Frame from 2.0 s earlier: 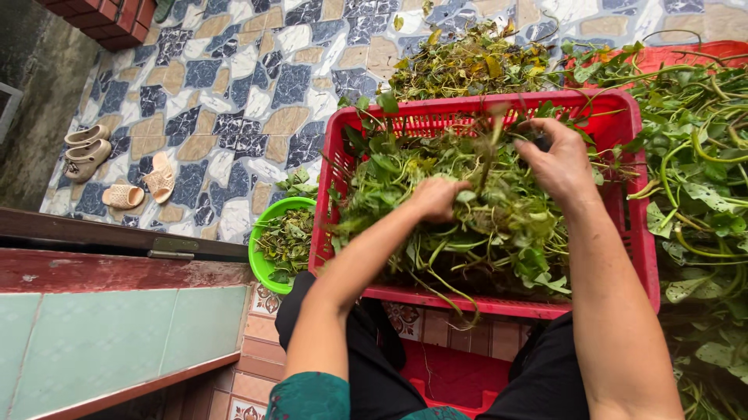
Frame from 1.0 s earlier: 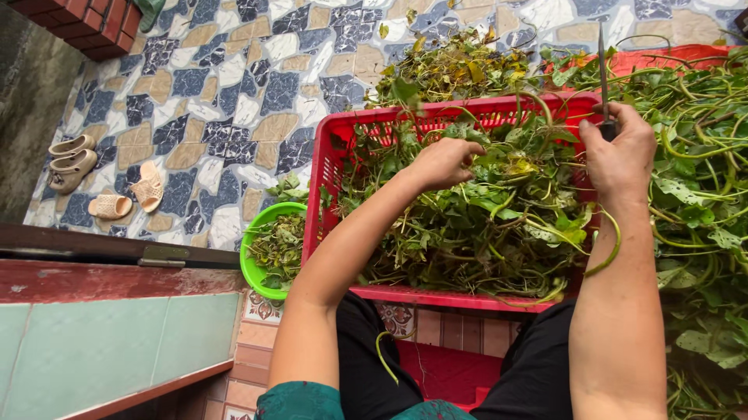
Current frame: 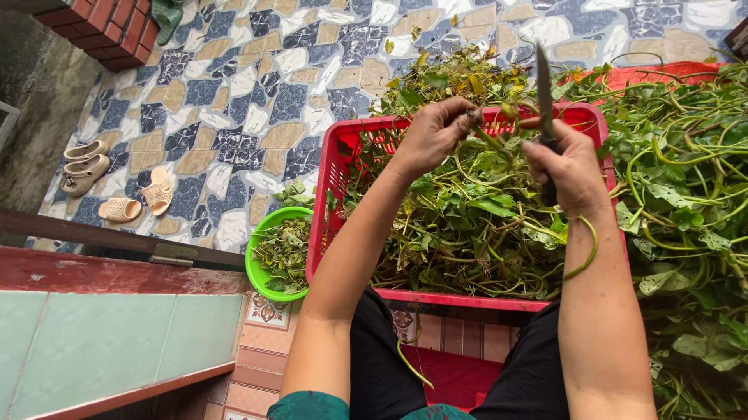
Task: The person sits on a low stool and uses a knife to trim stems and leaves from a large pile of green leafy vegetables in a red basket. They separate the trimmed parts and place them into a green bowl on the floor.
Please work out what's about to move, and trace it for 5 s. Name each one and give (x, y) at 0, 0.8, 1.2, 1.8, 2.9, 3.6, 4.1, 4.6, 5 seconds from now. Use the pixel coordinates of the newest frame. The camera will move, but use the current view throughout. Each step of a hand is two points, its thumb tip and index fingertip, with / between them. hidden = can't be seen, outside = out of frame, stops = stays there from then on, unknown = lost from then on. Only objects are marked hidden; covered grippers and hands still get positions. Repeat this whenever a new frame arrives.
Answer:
black-handled knife: (546, 120) (535, 121) (571, 121) (611, 122) (451, 162) (474, 151) (464, 149) (463, 143) (502, 163)
thick green vine stem: (493, 140) (511, 122) (539, 121) (566, 129) (457, 142) (425, 143) (416, 145) (416, 141) (461, 138)
left hand: (477, 116)/(483, 118) (530, 233)/(548, 224) (467, 77)/(468, 72) (552, 161)/(550, 150) (460, 173)/(460, 165) (437, 145)/(435, 146) (428, 142)/(430, 143) (430, 143)/(426, 150) (471, 140)/(466, 147)
right hand: (523, 147)/(521, 127) (510, 143)/(511, 143) (548, 135)/(549, 140) (583, 125)/(577, 124) (463, 177)/(468, 141) (487, 162)/(481, 144) (475, 165)/(467, 150) (475, 161)/(475, 136) (482, 164)/(486, 158)

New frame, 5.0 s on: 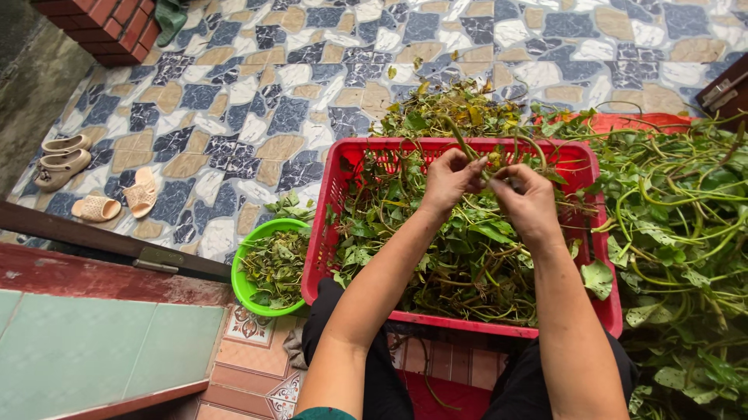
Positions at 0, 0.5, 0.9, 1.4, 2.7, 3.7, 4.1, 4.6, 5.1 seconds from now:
black-handled knife: (513, 184) (665, 169) (623, 143) (511, 170) (522, 162) (540, 152) (479, 168) (462, 183) (467, 169)
thin green vine stem: hidden hidden (499, 176) (476, 208) (497, 186) (487, 146) (477, 180) (459, 173) (464, 180)
left hand: (482, 161)/(476, 167) (485, 212)/(483, 203) (491, 190)/(489, 185) (476, 172)/(485, 179) (496, 188)/(491, 183) (461, 165)/(463, 162) (466, 187)/(477, 178) (457, 183)/(461, 180) (458, 182)/(461, 178)
right hand: (494, 183)/(497, 179) (673, 149)/(678, 155) (629, 144)/(619, 130) (523, 183)/(526, 144) (514, 176)/(514, 191) (546, 145)/(539, 128) (489, 182)/(491, 160) (474, 194)/(473, 163) (486, 184)/(483, 161)

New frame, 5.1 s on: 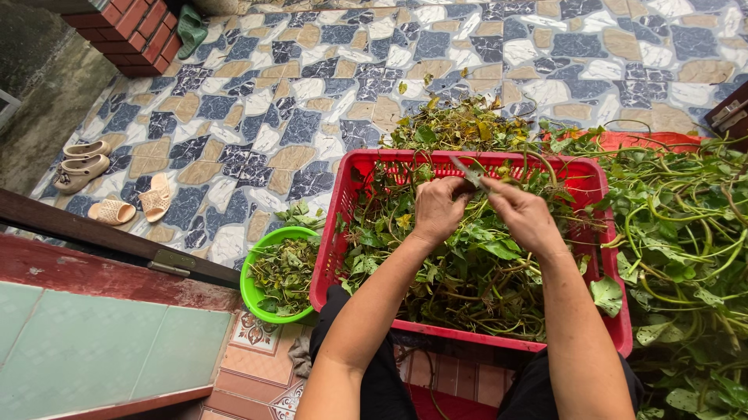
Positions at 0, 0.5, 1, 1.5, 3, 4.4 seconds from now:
black-handled knife: (477, 180) (529, 202) (636, 166) (574, 159) (546, 171) (549, 178)
thin green vine stem: (473, 190) (496, 186) hidden hidden hidden hidden
long leafy vine: hidden hidden (494, 189) (538, 118) (504, 184) (514, 186)
left hand: (467, 193)/(470, 188) (483, 182)/(480, 173) (481, 207)/(478, 204) (504, 142)/(506, 139) (465, 209)/(464, 202) (486, 219)/(487, 202)
right hand: (496, 195)/(492, 173) (513, 201)/(516, 199) (650, 153)/(643, 148) (567, 166)/(576, 136) (549, 182)/(541, 181) (552, 179)/(544, 178)

